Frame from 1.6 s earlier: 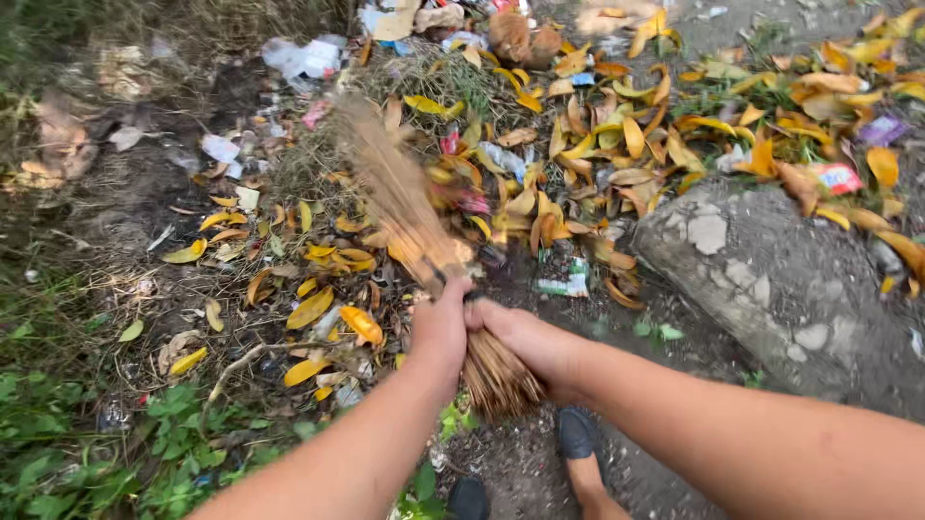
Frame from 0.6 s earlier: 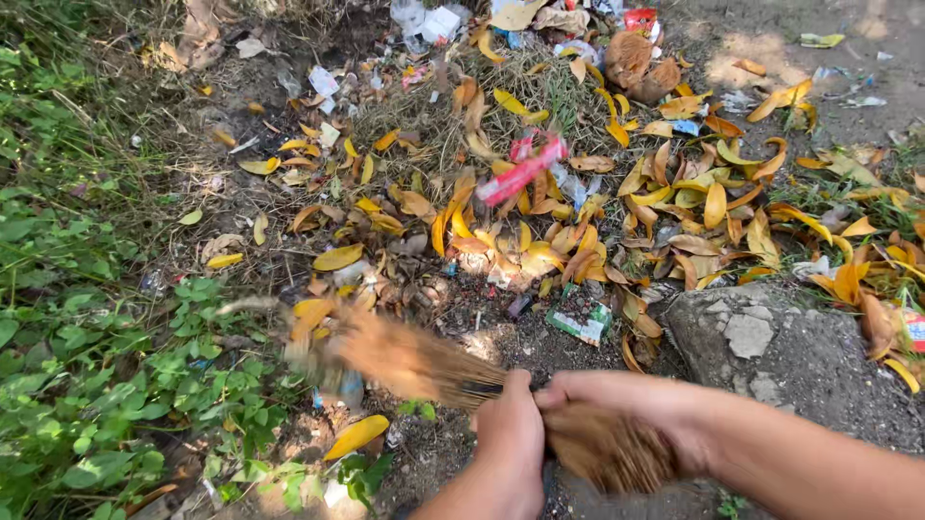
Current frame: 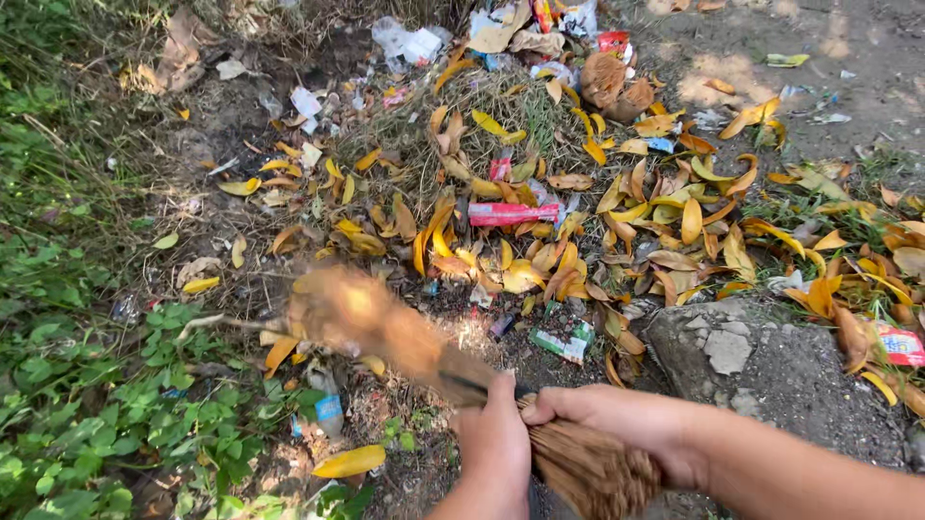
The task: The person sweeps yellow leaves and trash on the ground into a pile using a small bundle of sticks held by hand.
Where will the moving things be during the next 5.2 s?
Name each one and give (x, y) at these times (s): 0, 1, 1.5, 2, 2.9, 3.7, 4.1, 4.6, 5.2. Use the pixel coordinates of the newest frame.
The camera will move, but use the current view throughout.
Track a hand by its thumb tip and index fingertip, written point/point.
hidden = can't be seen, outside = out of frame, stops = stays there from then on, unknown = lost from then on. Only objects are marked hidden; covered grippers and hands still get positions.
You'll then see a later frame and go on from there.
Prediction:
stick bundle broom: (455, 376) (553, 223) (657, 454) (472, 243) (535, 333) (558, 424) (516, 289) (532, 259) (503, 315)
long pink-red wrapper: (513, 214) (513, 214) (513, 214) (392, 83) (394, 112) stops
pile of yellow leaves and litter: (412, 238) (428, 214) (428, 214) (377, 187) (399, 164) (410, 168) (423, 174) (430, 195) (412, 238)
left hand: (499, 363)/(497, 374) (605, 309)/(576, 291) (686, 485)/(682, 506) (514, 342)/(488, 337) (532, 407)/(526, 412) (571, 453)/(549, 468) (514, 377)/(502, 379) (536, 322)/(540, 341) (504, 379)/(496, 396)
right hand: (543, 409)/(539, 448) (601, 378)/(586, 370) (635, 470)/(596, 479) (495, 392)/(474, 393) (481, 422)/(469, 428) (531, 434)/(491, 433) (478, 413)/(455, 425) (503, 364)/(490, 373) (482, 424)/(451, 435)

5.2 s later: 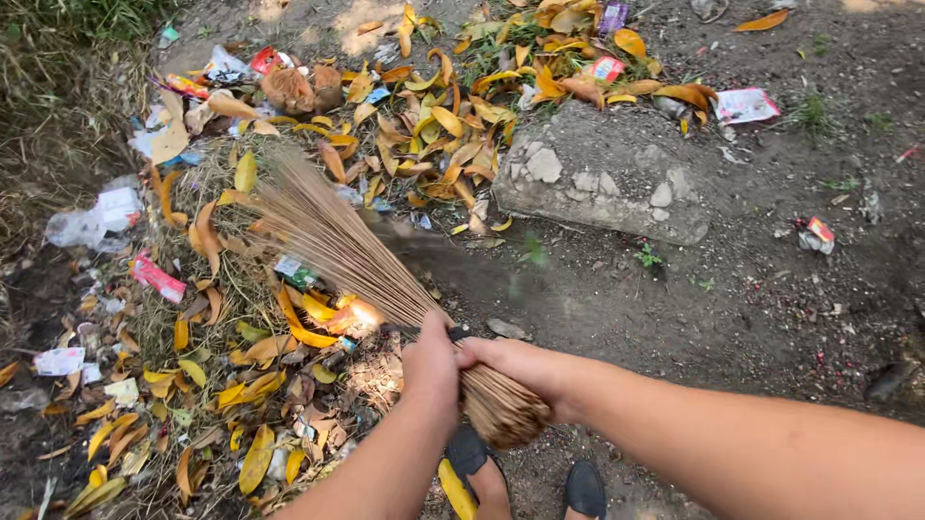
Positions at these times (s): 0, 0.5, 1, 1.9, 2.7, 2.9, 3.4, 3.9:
stick bundle broom: (390, 289) (492, 405) (517, 403) (296, 383) (314, 330) (426, 360) (325, 340) (257, 365)
green and white packet: (296, 269) (296, 269) (296, 269) (167, 259) outside stops
pile of yellow leaves and litter: (260, 311) (275, 356) (275, 356) (111, 374) (157, 324) (169, 322) (110, 342) (111, 362)
left hand: (442, 325)/(453, 342) (473, 396)/(493, 412) (516, 413)/(521, 437) (360, 414)/(385, 442) (375, 384)/(366, 406) (429, 364)/(434, 386) (367, 367)/(388, 382) (321, 376)/(377, 392)
right hand: (457, 359)/(451, 392) (463, 440)/(450, 491) (506, 459)/(483, 485) (354, 483)/(350, 514) (393, 470)/(389, 483) (391, 400)/(368, 420) (400, 433)/(406, 455) (342, 429)/(344, 455)

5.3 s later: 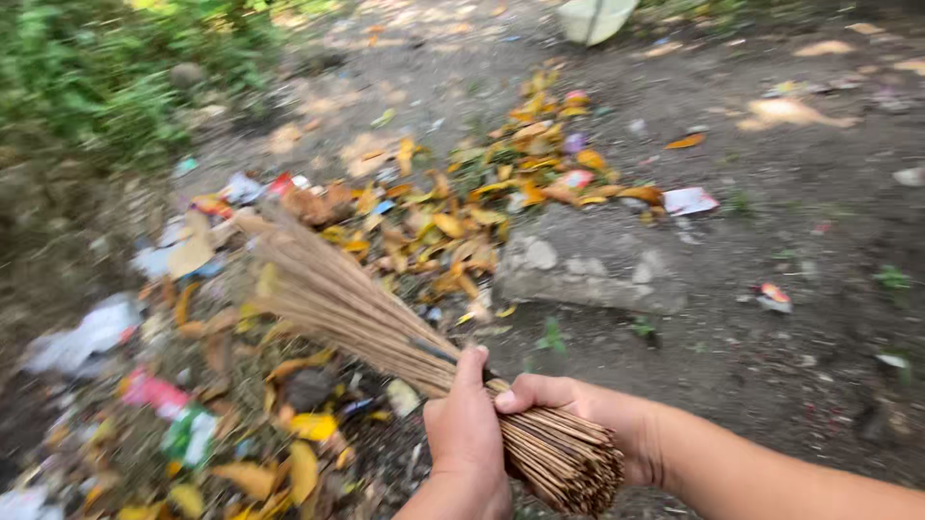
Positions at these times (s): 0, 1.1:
stick bundle broom: (412, 347) (694, 180)
left hand: (474, 353)/(487, 374) (712, 183)/(694, 216)
right hand: (510, 401)/(491, 444) (714, 220)/(717, 231)

